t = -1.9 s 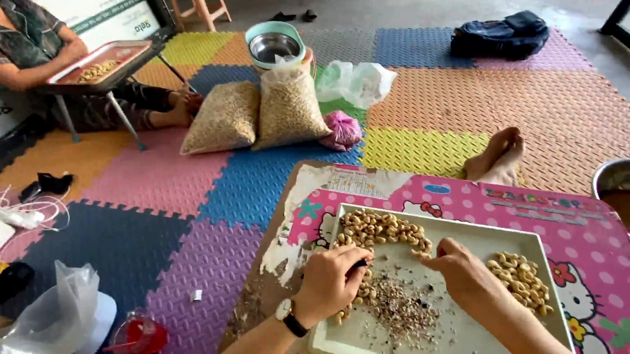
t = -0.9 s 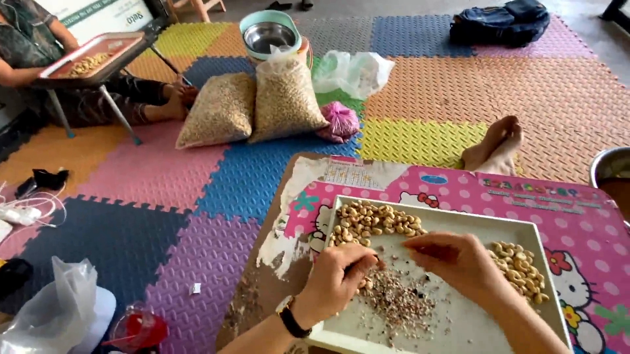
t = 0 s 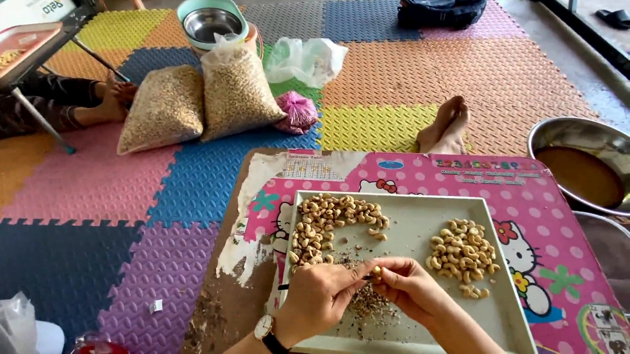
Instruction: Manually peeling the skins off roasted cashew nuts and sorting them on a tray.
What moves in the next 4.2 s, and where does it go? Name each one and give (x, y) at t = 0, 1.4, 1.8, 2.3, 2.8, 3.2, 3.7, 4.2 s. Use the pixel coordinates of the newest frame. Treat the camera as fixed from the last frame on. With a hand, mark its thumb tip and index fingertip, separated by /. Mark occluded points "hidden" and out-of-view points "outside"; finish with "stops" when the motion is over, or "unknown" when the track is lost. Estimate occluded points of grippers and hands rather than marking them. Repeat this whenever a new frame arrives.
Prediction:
small black peeling knife: (346, 280) (345, 280) (342, 283) (338, 282) (333, 276) (337, 273) stops
left hand: (361, 282)/(374, 258) (357, 275)/(369, 250) (360, 278)/(372, 255) (358, 276)/(370, 251) (348, 278)/(367, 251) stops

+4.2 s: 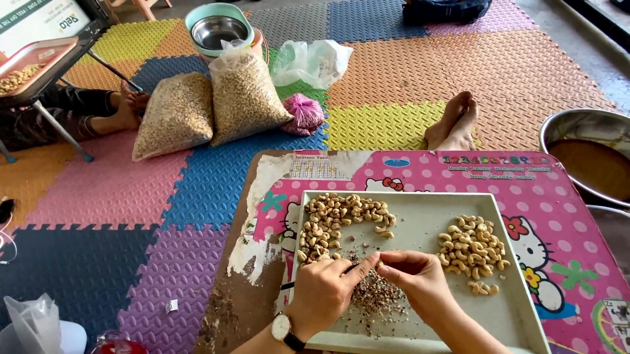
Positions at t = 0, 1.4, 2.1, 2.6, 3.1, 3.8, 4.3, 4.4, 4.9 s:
left hand: (351, 271)/(376, 252) (357, 269)/(373, 249) (363, 271)/(374, 248) (365, 273)/(375, 251) (366, 275)/(364, 260) (365, 278)/(362, 281) (368, 281)/(365, 276) (368, 280)/(366, 274) (366, 277)/(363, 270)

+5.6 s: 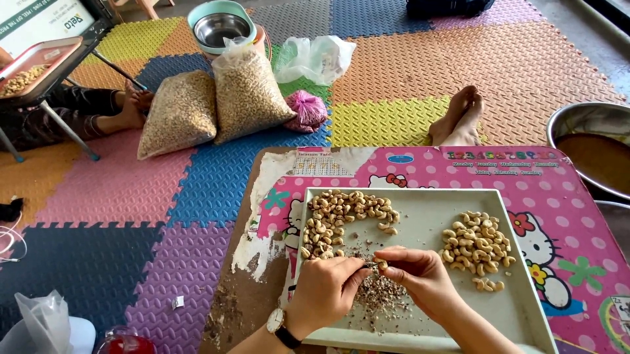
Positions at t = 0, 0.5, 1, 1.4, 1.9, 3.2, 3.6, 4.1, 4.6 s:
left hand: (369, 272)/(365, 265) (360, 269)/(361, 254) (369, 272)/(366, 262) (366, 270)/(365, 258) (371, 270)/(368, 262) (364, 266)/(359, 252) (369, 271)/(365, 265) (366, 266)/(360, 269) (367, 269)/(354, 278)

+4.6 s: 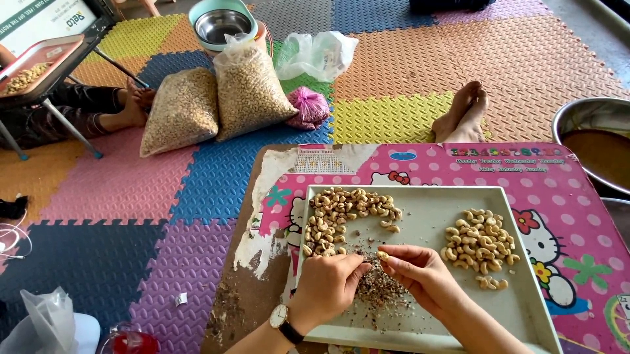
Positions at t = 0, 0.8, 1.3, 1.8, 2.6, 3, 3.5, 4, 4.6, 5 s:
cashew nut: (383, 255) (382, 253) (383, 259) (383, 258) (386, 260) (389, 261) (389, 263) (380, 257) (374, 265) (378, 264)
left hand: (369, 267)/(356, 276) (371, 266)/(359, 268) (367, 271)/(384, 247) (366, 269)/(381, 244) (360, 267)/(381, 247) (365, 270)/(383, 248) (368, 270)/(385, 249) (365, 262)/(368, 245) (372, 271)/(372, 261) (366, 278)/(372, 260)
right hand: (390, 264)/(383, 249) (388, 265)/(381, 247) (389, 261)/(379, 253) (390, 260)/(379, 260) (392, 259)/(381, 262) (394, 258)/(384, 260) (393, 258)/(384, 262) (387, 263)/(379, 255) (378, 272)/(374, 260) (378, 274)/(376, 260)

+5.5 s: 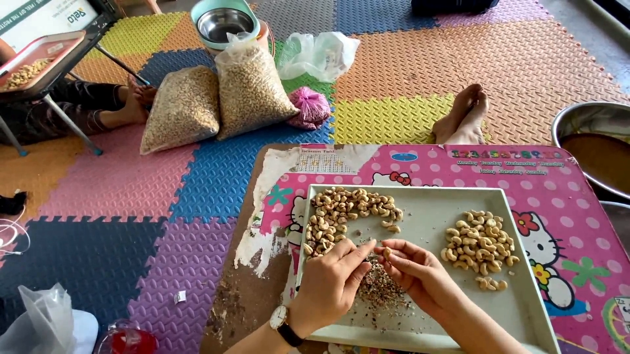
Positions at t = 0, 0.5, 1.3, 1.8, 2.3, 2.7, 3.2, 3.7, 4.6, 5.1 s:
small black peeling knife: (354, 265) (341, 251) (311, 236) (308, 235) (343, 266) stops
cashew nut: hidden hidden hidden hidden (379, 265) (376, 254) (381, 254) (379, 251) (381, 257) (381, 257)
left hand: (367, 264)/(374, 239) (352, 251)/(357, 233) (324, 233)/(324, 208) (321, 234)/(323, 209) (364, 263)/(377, 244) (364, 260)/(375, 239) (366, 263)/(381, 241) stops
right hand: (392, 259)/(384, 245) (432, 234)/(426, 220) (331, 239)/(341, 243) (336, 234)/(345, 243) (385, 258)/(376, 256) (390, 258)/(380, 244) (390, 255)/(379, 248) (387, 258)/(375, 245) (387, 262)/(375, 249) (387, 264)/(376, 249)

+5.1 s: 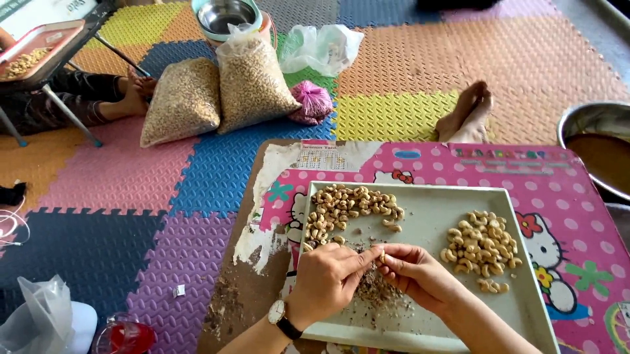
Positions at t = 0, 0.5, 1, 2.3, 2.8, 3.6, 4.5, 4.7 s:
right hand: (388, 264)/(377, 248) (387, 261)/(377, 248) (391, 254)/(391, 252) (390, 261)/(378, 247) (392, 260)/(377, 248) (394, 254)/(384, 242) (393, 249)/(382, 239) (393, 249)/(383, 237)

